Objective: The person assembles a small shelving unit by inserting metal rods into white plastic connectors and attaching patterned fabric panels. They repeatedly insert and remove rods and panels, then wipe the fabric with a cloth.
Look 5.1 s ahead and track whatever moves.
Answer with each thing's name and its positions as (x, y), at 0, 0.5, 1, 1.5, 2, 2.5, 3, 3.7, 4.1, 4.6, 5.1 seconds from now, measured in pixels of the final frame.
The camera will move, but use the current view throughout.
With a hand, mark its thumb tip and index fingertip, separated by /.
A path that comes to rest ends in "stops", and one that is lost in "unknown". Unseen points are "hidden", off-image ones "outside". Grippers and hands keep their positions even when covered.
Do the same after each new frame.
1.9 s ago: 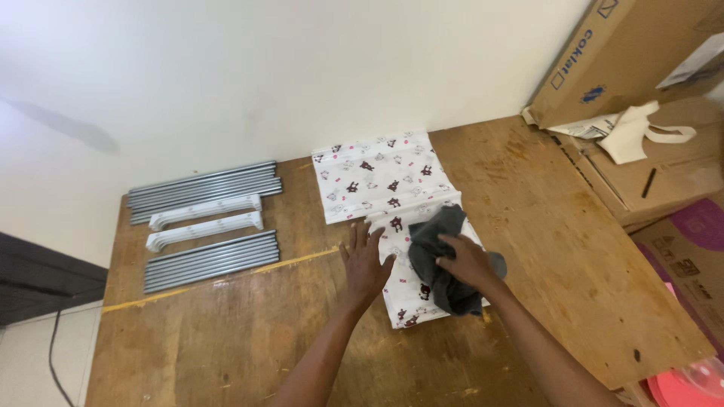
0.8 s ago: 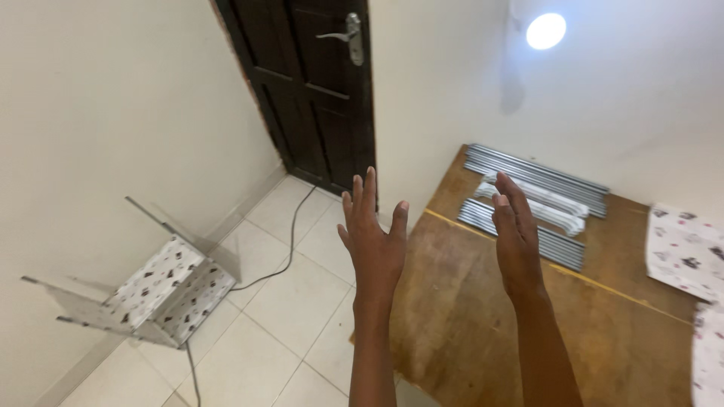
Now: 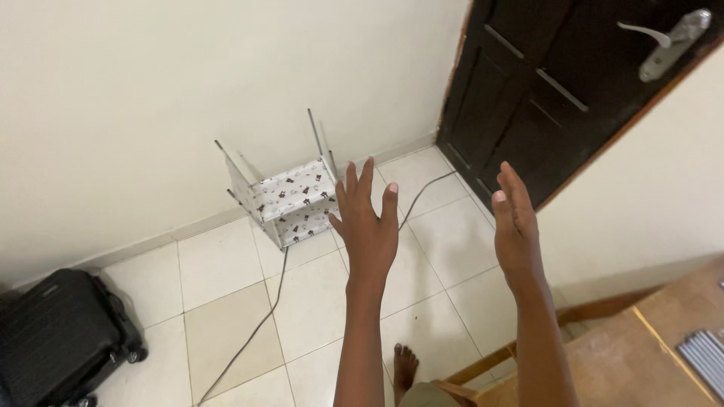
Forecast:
white bear-patterned fabric panel: (241, 189) (241, 189) (241, 189) (241, 189) (235, 157) (232, 150) (211, 117) (212, 104) (263, 72) (365, 90) (489, 93)
left hand: (395, 187)/(370, 161) (252, 153)/(234, 135) (192, 123)/(160, 107) (223, 170)/(203, 174) (223, 168)/(211, 174) (218, 162)/(204, 170) (190, 114)/(187, 117) (168, 74)/(152, 76) (203, 42)/(238, 73) (305, 60)/(326, 88) (420, 28)/(425, 13)
right hand: (498, 191)/(506, 164) (352, 139)/(365, 121) (236, 89)/(243, 74) (219, 135)/(222, 139) (214, 156)/(222, 161) (205, 149)/(215, 158) (195, 113)/(200, 122) (192, 45)/(179, 45) (249, 2)/outside (370, 16)/(367, 2) (530, 126)/(549, 109)

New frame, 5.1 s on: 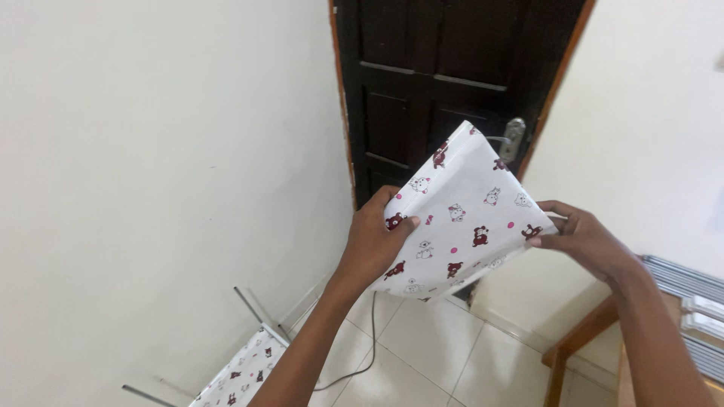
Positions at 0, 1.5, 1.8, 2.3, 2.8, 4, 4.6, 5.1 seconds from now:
white bear-patterned fabric panel: (462, 217) outside outside outside outside outside outside outside
left hand: (416, 216)/(408, 197) outside outside outside outside outside outside outside
right hand: (528, 241)/(528, 217) outside outside outside outside outside outside outside

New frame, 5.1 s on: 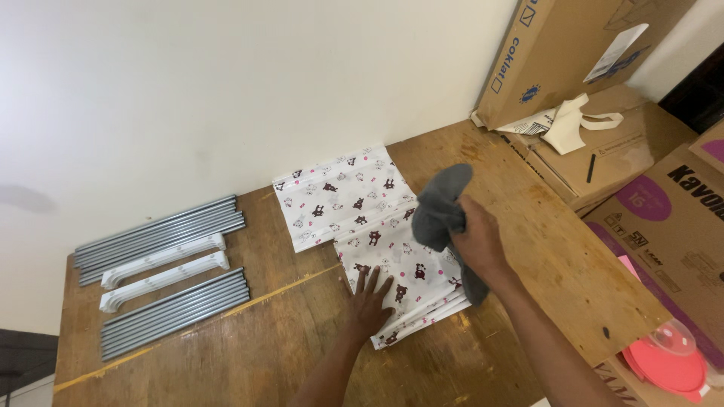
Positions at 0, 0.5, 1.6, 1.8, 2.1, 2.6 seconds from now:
dark gray wiping cloth: (443, 215) (417, 259) (343, 292) (343, 292) hidden hidden
left hand: (393, 313)/(390, 277) (385, 290)/(367, 263) outside outside outside unknown
right hand: (452, 223)/(456, 208) (422, 286)/(416, 251) (87, 365)/(102, 304) outside outside outside

